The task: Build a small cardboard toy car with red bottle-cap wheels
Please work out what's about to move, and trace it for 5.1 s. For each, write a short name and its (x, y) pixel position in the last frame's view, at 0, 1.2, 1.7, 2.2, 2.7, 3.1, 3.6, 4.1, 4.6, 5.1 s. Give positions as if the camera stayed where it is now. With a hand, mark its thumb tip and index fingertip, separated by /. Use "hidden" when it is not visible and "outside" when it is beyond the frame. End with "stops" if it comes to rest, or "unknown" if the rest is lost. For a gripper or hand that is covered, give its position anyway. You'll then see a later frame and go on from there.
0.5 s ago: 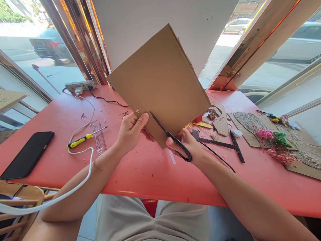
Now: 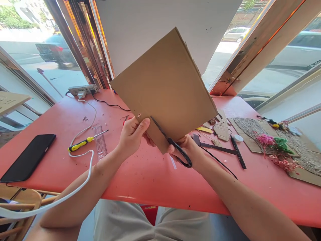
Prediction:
large brown cardboard sheet: (165, 90) (164, 92) (166, 88) (163, 93) (162, 91) (162, 93) (162, 100) (161, 96) (161, 101) (156, 102)
black scissors: (170, 141) (170, 142) (175, 142) (181, 141) (182, 141) (178, 143) (177, 143) (178, 144) (178, 142) (173, 143)
left hand: (158, 115)/(147, 131) (156, 116)/(144, 129) (156, 119)/(146, 134) (149, 114)/(142, 125) (152, 117)/(145, 130) (153, 119)/(142, 131) (156, 120)/(147, 133) (158, 121)/(147, 137) (156, 120)/(149, 135) (150, 116)/(144, 131)
right hand: (160, 153)/(175, 154) (169, 158)/(175, 151) (172, 158)/(174, 149) (176, 154)/(186, 151) (170, 151)/(188, 151) (165, 149)/(182, 149) (169, 153)/(182, 154) (163, 149)/(181, 154) (163, 148)/(182, 153) (166, 148)/(179, 152)

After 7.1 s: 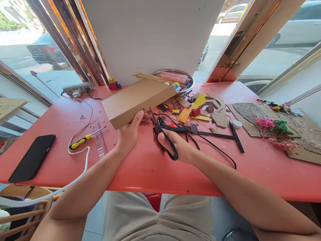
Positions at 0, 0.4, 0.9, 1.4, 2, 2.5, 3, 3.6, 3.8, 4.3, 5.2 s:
large brown cardboard sheet: (138, 100) (147, 103) (149, 100) (152, 101) (143, 86) (147, 86) (161, 91) (121, 71) (71, 56) (157, 54) (169, 81)
black scissors: (161, 132) (163, 131) (164, 133) (163, 132) (162, 132) (209, 125) (229, 90) (263, 81) (308, 78) (240, 85) (183, 116)
small cardboard strip: hidden hidden hidden hidden hidden hidden (175, 114) (186, 102) (248, 73) (192, 97) (145, 112)
left hand: (146, 109)/(142, 115) (158, 113)/(149, 122) (157, 114)/(150, 125) (159, 116)/(150, 125) (157, 117)/(148, 123) (144, 109)/(142, 113) (146, 111)/(147, 120) (90, 79)/(107, 107) (69, 73)/(89, 98) (159, 53)/(153, 71) (146, 106)/(140, 108)
right hand: (150, 133)/(158, 141) (148, 134)/(156, 139) (158, 134)/(157, 140) (155, 136)/(157, 141) (148, 135)/(156, 143) (200, 131)/(197, 135) (182, 111)/(200, 105) (216, 94)/(239, 91) (241, 76)/(265, 84) (199, 96)/(213, 96) (158, 127)/(172, 125)

